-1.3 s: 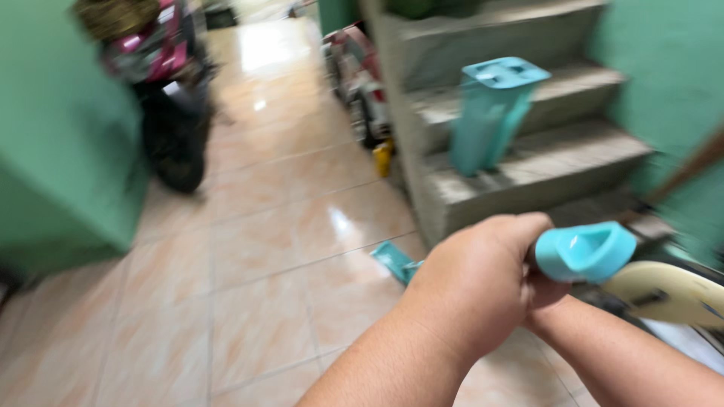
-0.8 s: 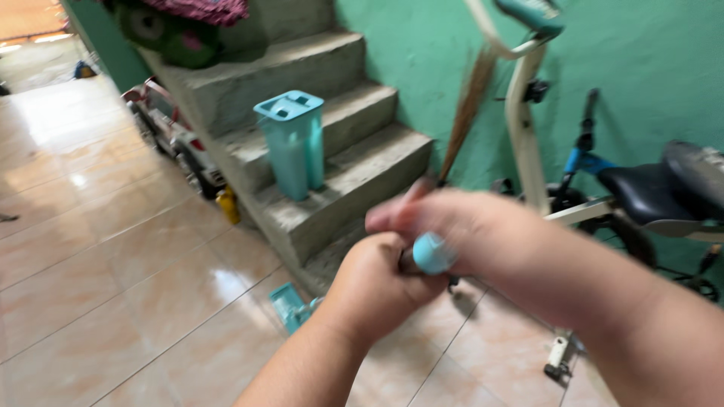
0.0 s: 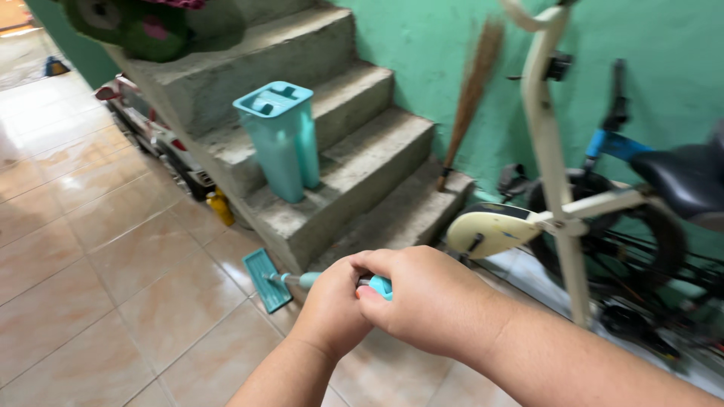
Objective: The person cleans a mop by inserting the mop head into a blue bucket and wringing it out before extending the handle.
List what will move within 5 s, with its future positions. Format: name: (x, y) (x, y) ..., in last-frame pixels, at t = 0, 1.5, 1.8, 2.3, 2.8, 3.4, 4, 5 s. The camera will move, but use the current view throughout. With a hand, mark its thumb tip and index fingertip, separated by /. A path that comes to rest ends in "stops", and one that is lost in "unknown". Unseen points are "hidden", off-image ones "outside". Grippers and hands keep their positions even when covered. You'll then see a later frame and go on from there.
turquoise flat mop with metal handle: (311, 280) (215, 133) (201, 78) outside (222, 3) outside outside outside
left hand: (390, 295)/(395, 272) (232, 178)/(228, 140) (203, 108)/(200, 84) outside (256, 98)/(236, 74) outside outside outside
right hand: (362, 297)/(352, 264) (200, 56)/(212, 78) (222, 104)/(236, 93) (213, 114)/(208, 111) outside (204, 41)/(202, 33) outside outside

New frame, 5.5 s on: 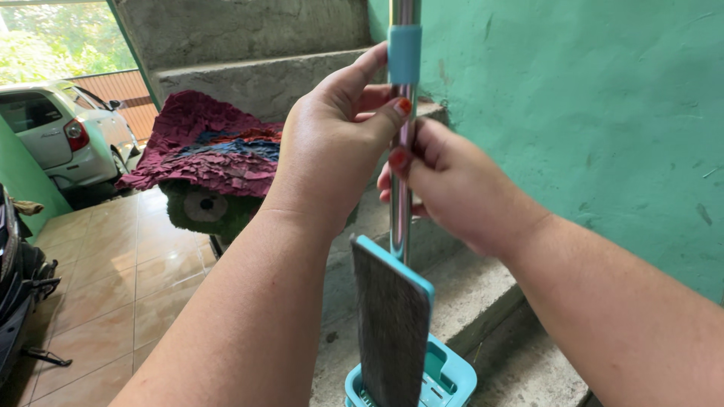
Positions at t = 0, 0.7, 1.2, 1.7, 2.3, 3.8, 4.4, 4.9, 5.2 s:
turquoise flat mop with metal handle: (402, 130) (425, 249) (419, 256) (424, 299) (423, 271) (464, 166) (466, 148) (462, 222) (458, 240)
left hand: (404, 110)/(391, 45) (424, 296)/(422, 266) (423, 180)/(413, 139) (413, 320)/(417, 297) (426, 191)/(421, 158) (446, 262)/(410, 213) (436, 287)/(397, 240) outside/(368, 345) outside/(362, 334)
right hand: (395, 156)/(384, 160) (415, 350)/(411, 342) (417, 222)/(403, 207) (418, 334)/(412, 322) (424, 228)/(415, 218) (470, 110)/(456, 98) (455, 150)/(450, 141) (445, 257)/(441, 248) (438, 274)/(436, 266)

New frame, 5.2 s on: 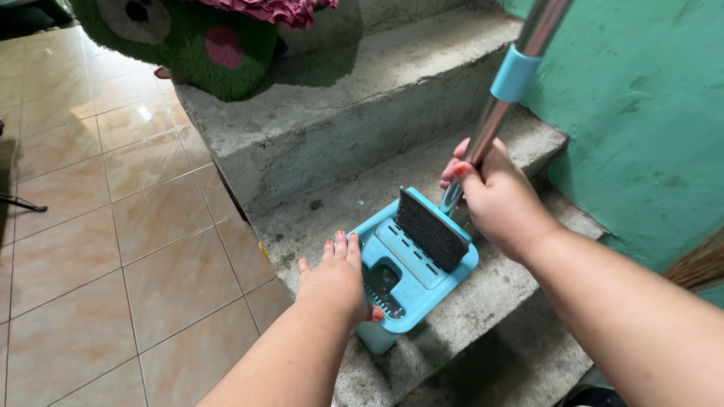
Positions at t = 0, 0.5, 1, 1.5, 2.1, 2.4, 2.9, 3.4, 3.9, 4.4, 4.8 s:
turquoise flat mop with metal handle: (494, 119) (516, 80) (471, 128) (463, 139) (518, 71) (481, 128) (462, 149) (533, 61) outside hidden hidden
left hand: (377, 323)/(349, 231) (374, 318)/(347, 228) (376, 319)/(348, 230) (371, 320)/(364, 228) (363, 314)/(358, 231) (364, 312)/(356, 226) (362, 323)/(365, 230) (344, 338)/(353, 250) (327, 325)/(299, 259) unknown
right hand: (456, 165)/(455, 155) (548, 8)/(530, 24) (444, 172)/(446, 158) (435, 183)/(436, 174) outside (447, 175)/(452, 163) (426, 204)/(429, 198) outside unknown

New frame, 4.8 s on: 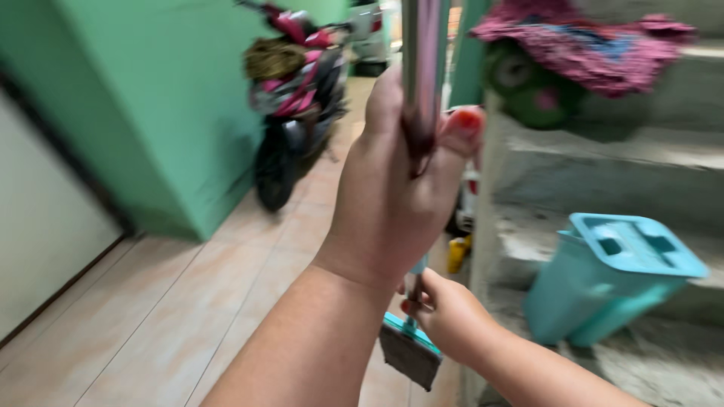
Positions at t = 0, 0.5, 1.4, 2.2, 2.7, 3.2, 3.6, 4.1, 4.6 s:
turquoise flat mop with metal handle: (421, 136) (125, 302) outside hidden hidden hidden hidden hidden hidden
left hand: (471, 115)/(438, 76) (152, 317)/(144, 284) outside unknown
right hand: (411, 308)/(402, 294) (214, 330)/(220, 305) unknown

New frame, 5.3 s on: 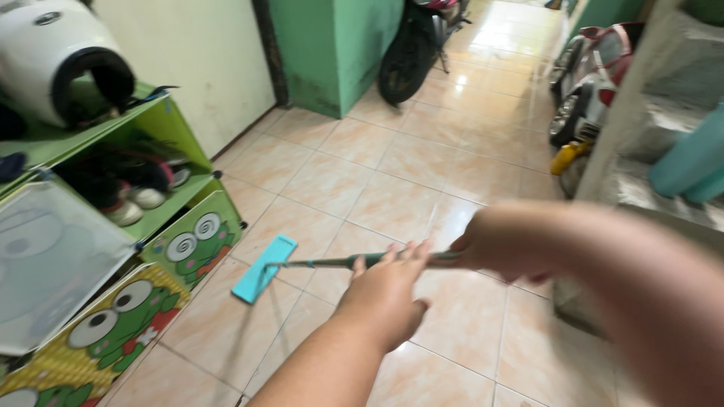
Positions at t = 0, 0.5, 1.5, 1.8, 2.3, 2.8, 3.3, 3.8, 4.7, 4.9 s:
turquoise flat mop with metal handle: (356, 261) (351, 250) (311, 299) (431, 327) (331, 387) outside outside hidden hidden hidden
left hand: (424, 303)/(427, 239) (387, 275)/(405, 246) (355, 331)/(356, 298) (446, 349)/(436, 324) (398, 397)/(380, 344) outside/(383, 396) outside unknown
right hand: (457, 263)/(463, 262) (410, 249)/(461, 268) (436, 331)/(408, 328) (566, 357)/(508, 332) outside/(472, 405) outside/(440, 368) outside/(279, 385) outside outside outside

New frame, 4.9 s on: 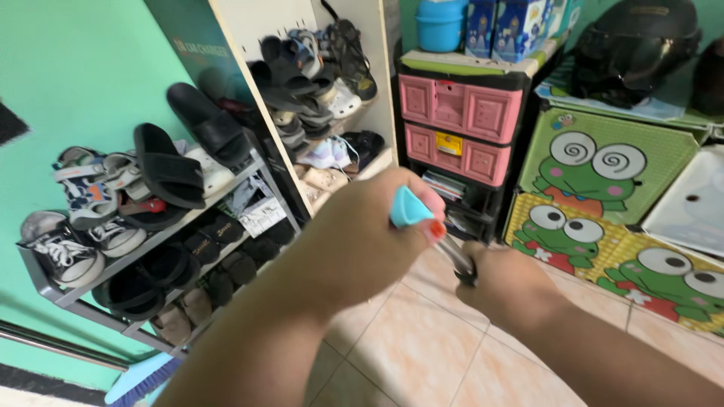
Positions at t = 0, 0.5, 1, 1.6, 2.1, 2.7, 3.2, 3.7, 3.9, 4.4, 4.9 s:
turquoise flat mop with metal handle: (462, 265) (519, 272) (483, 277) (453, 289) (298, 297) (312, 258) (249, 262) (292, 284) (325, 268) (361, 216) (371, 213)
left hand: (435, 229)/(427, 217) (541, 293)/(533, 263) (487, 269)/(485, 245) (456, 318)/(456, 299) (227, 319)/(233, 292) (257, 292)/(249, 261) (174, 274)/(170, 265) (258, 298)/(245, 286) (284, 280)/(278, 265) (296, 214)/(302, 187) (314, 190)/(324, 165)
right hand: (461, 291)/(467, 270) (528, 302)/(532, 290) (482, 292)/(483, 280) (463, 296)/(466, 287) (327, 306)/(333, 293) (321, 284)/(327, 267) (258, 300)/(249, 268) (269, 303)/(269, 285) (304, 277)/(307, 264) (367, 243)/(372, 241) (388, 227)/(401, 227)

